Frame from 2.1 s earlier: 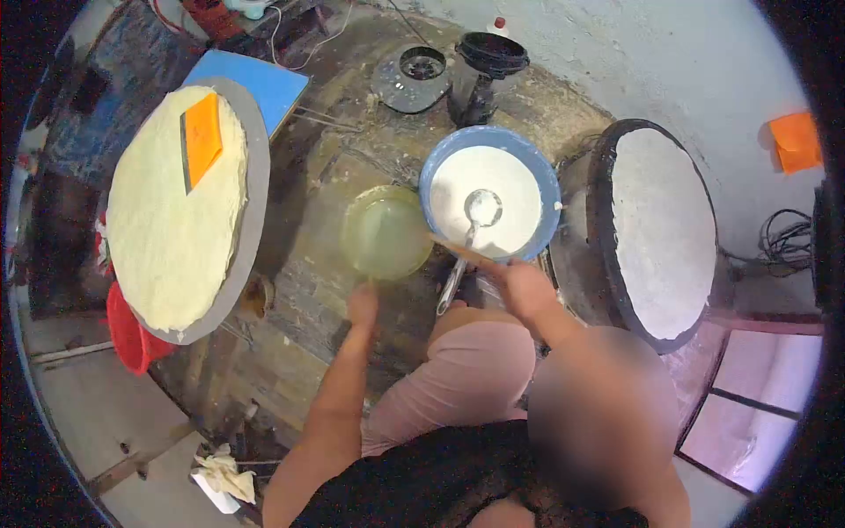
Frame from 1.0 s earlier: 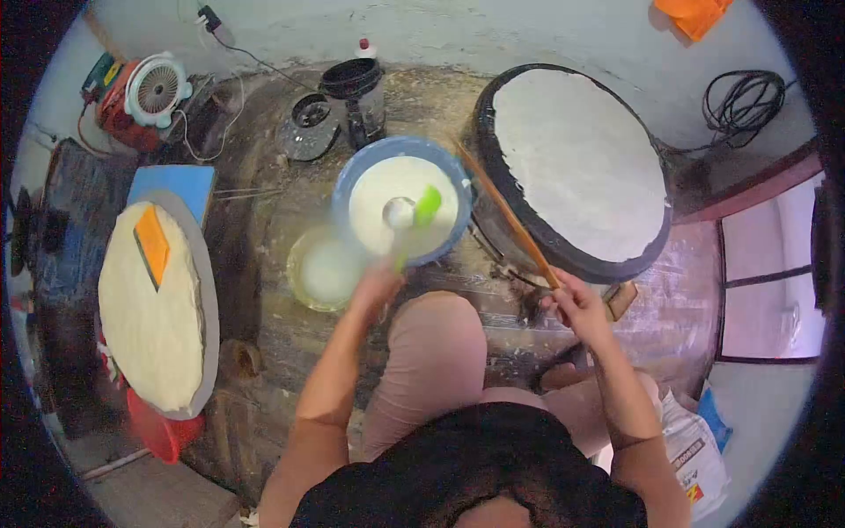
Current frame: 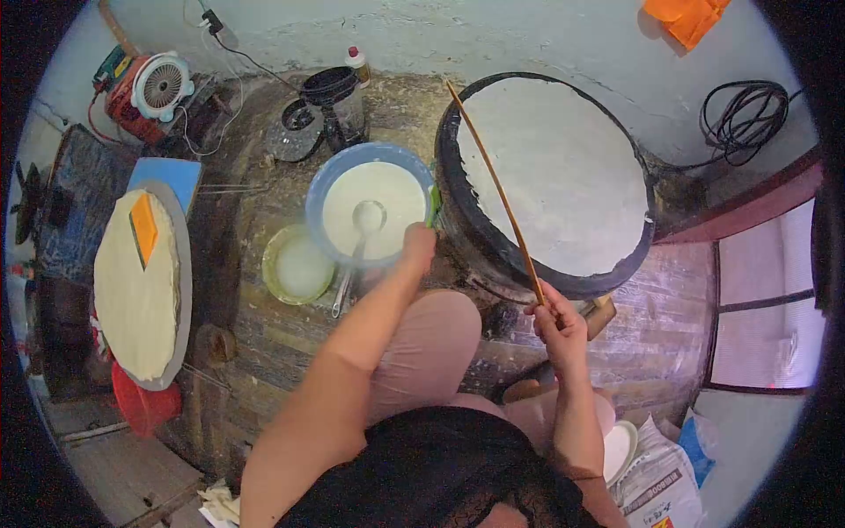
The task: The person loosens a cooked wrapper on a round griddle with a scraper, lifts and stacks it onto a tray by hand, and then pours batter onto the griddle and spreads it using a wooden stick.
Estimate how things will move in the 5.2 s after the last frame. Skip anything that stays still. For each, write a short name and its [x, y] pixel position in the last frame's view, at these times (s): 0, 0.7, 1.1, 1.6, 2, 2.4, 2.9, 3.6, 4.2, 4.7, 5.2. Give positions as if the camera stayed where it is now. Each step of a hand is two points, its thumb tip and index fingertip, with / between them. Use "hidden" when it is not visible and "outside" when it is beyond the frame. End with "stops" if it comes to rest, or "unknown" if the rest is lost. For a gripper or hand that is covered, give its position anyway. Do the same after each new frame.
green plastic spatula: [433, 211] [414, 226] [398, 211] [416, 217] [404, 205] [369, 227] [297, 283] [302, 291] stops
long wooden spreading stick: [498, 191] [475, 201] [477, 203] [471, 203] [469, 206] [463, 208] [471, 225] [407, 209] [399, 218] stops
orange scraper with metal blade: [144, 228] [144, 228] [144, 228] [144, 228] [144, 228] [144, 228] [144, 228] [144, 228] [142, 218] [141, 218] [213, 158]
left hand: [431, 231]/[436, 232] [398, 268]/[398, 243] [402, 235]/[401, 230] [402, 244]/[404, 237] [397, 231]/[396, 234] [356, 264]/[357, 247] [302, 312]/[292, 299] [246, 306]/[237, 286] [151, 236]/[150, 242] [152, 233]/[147, 237] [178, 209]/[176, 206]
right hand: [539, 310]/[541, 283] [524, 315]/[526, 288] [522, 309]/[525, 284] [518, 310]/[522, 286] [514, 308]/[518, 285] [511, 308]/[514, 285] [508, 306]/[504, 293] [413, 267]/[419, 245] [468, 336]/[467, 324] [461, 343]/[462, 335] [417, 281]/[432, 257]

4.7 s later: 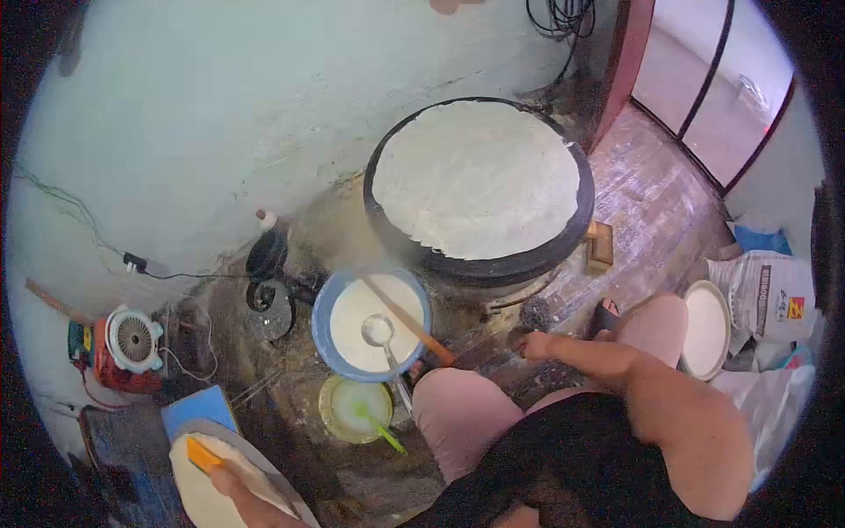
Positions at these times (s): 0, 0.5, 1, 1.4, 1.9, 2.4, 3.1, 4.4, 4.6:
orange scraper with metal blade: [202, 457] [231, 375] [544, 206] [599, 162] [552, 105] [516, 149] [425, 262] [567, 303] [571, 301]
thin round cooked wrapper: [475, 180] [475, 180] [475, 180] [475, 180] [475, 180] [475, 180] [475, 180] [489, 135] [496, 151]
left hand: [220, 463]/[218, 469] [235, 429]/[231, 428] [409, 383]/[389, 358] [421, 386]/[390, 372] [400, 351]/[387, 337] unknown
right hand: [522, 358]/[518, 352] [449, 346]/[445, 321] [565, 215]/[569, 205] [604, 164]/[616, 150] [558, 105]/[563, 89] unknown

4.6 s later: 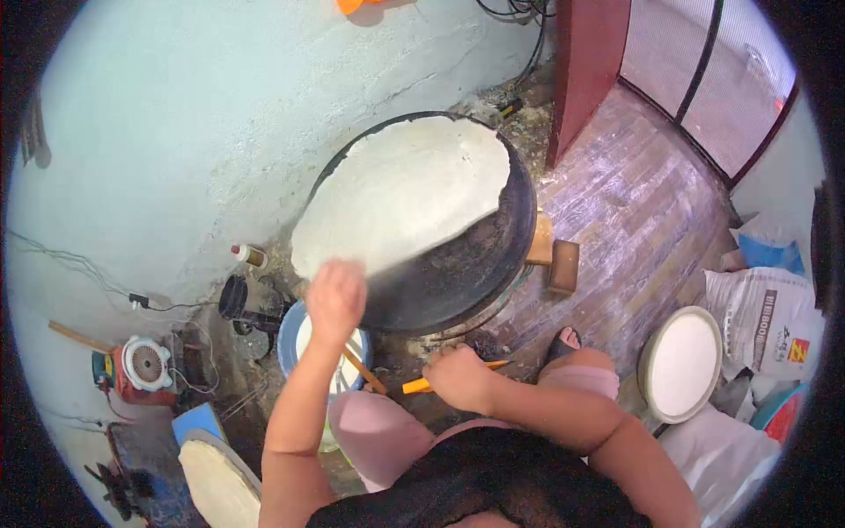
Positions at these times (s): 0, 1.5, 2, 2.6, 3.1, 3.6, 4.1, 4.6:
orange scraper with metal blade: [442, 379] [255, 316] [167, 426] [251, 469] [310, 329] [323, 343] [313, 342] [304, 350]
thin round cooked wrapper: [399, 195] [251, 355] [142, 409] [234, 497] stops
left hand: [357, 285]/[361, 273] [159, 377]/[158, 370] [116, 467]/[109, 461] outside [252, 524]/[241, 522] [258, 522]/[247, 520] outside outside
right hand: [440, 382]/[440, 377] [211, 274]/[209, 263] [122, 401]/[119, 396] [213, 449]/[198, 440] [280, 315]/[280, 307] [302, 337]/[301, 336] [293, 342]/[296, 344] [287, 348]/[289, 353]

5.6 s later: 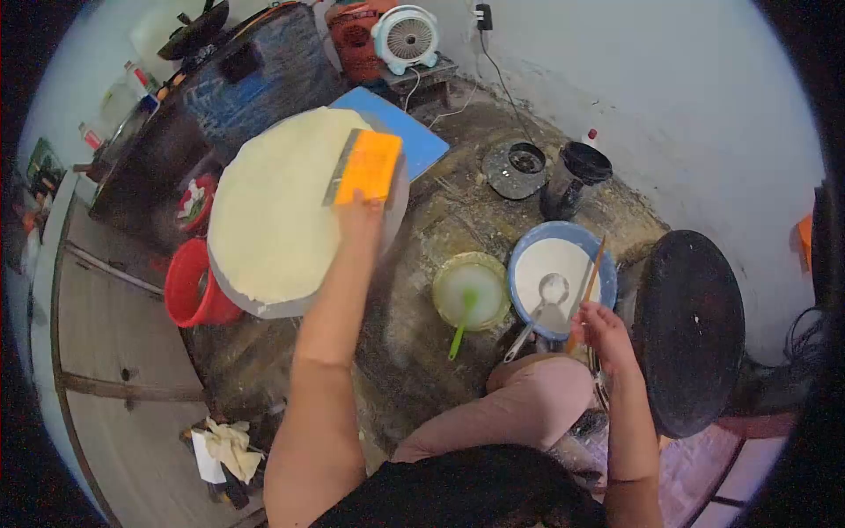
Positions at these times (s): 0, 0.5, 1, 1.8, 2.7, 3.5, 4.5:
long wooden spreading stick: [589, 290] [607, 287] [670, 303] [695, 290] [695, 345] [694, 345] [706, 347]
metal ladle: [540, 310] [540, 310] [540, 310] [540, 310] [551, 316] [556, 286] [568, 281]
left hand: [361, 187]/[365, 184] [373, 222]/[377, 221] [453, 336]/[457, 331] [492, 346]/[496, 343] [537, 328]/[535, 321] [550, 304]/[548, 298] [569, 305]/[569, 303]
right hand: [591, 309]/[582, 306] [563, 351]/[578, 344] [621, 371]/[625, 361] [641, 347]/[643, 328] [645, 416]/[643, 411] [642, 425]/[644, 417] [650, 426]/[649, 418]

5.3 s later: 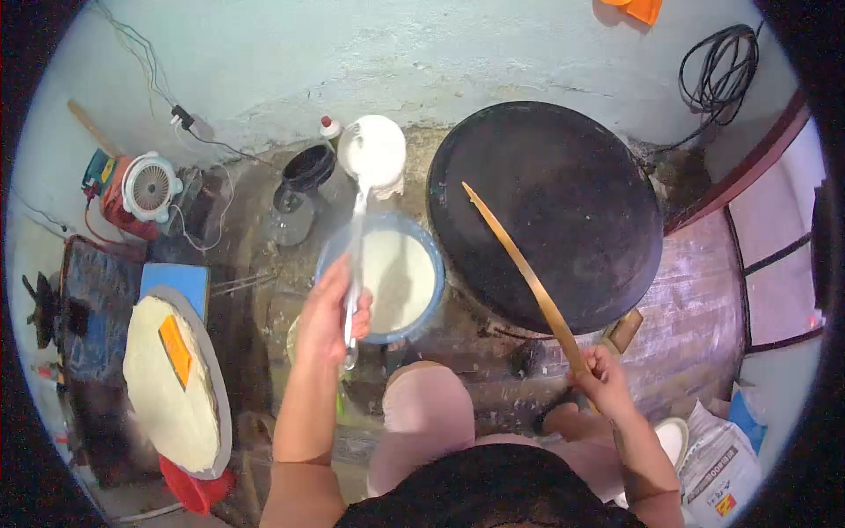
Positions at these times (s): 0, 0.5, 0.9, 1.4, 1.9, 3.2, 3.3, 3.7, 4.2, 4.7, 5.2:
long wooden spreading stick: [532, 280] [525, 222] [517, 217] [537, 220] [512, 196] [493, 185] [519, 150] [540, 152] [509, 172] [562, 139] [578, 164]
metal ladle: [360, 211] [464, 183] [478, 196] [479, 182] [490, 115] [396, 277] [396, 278] [392, 280] [389, 283] [388, 286] [384, 288]
left hand: [344, 268]/[355, 255] [456, 226]/[454, 209] [469, 240]/[460, 223] [467, 223]/[459, 207] [443, 158]/[467, 144] [365, 319]/[380, 308] [363, 321]/[379, 311] [363, 322]/[376, 314] [360, 323]/[373, 314] stops
right hand: [577, 368]/[576, 350] [575, 300]/[576, 271] [564, 284]/[562, 258] [578, 281]/[576, 256] [556, 251]/[544, 223] [539, 225]/[533, 207] [553, 209]/[546, 192] [564, 210]/[563, 190] [552, 226]/[550, 204] [575, 193]/[577, 179] [580, 218]/[586, 196]

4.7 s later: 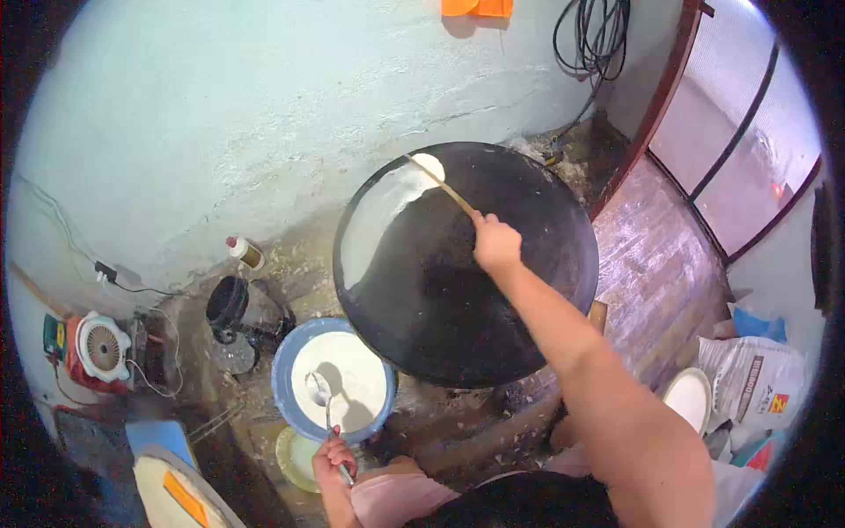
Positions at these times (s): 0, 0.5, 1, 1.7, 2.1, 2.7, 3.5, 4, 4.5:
long wooden spreading stick: [446, 189] [472, 208] [461, 215] [471, 219] [490, 197] [562, 205] [512, 217] [491, 233] [470, 241]
metal ladle: [326, 412] [324, 413] [324, 411] [321, 412] [320, 413] [301, 425] [325, 421] stops
left hand: [327, 439]/[333, 429] [323, 439]/[332, 430] [325, 441]/[331, 430] [321, 440]/[329, 429] [321, 439]/[328, 429] [302, 450]/[306, 445] [324, 453]/[337, 441] [322, 456]/[334, 445] [322, 459]/[335, 449]
right hand: [479, 238]/[477, 222] [494, 262]/[492, 236] [498, 277]/[494, 245] [505, 280]/[509, 251] [512, 254]/[518, 232] [577, 245]/[573, 230] [543, 247]/[535, 240] [527, 266]/[522, 256] [504, 271]/[499, 262]

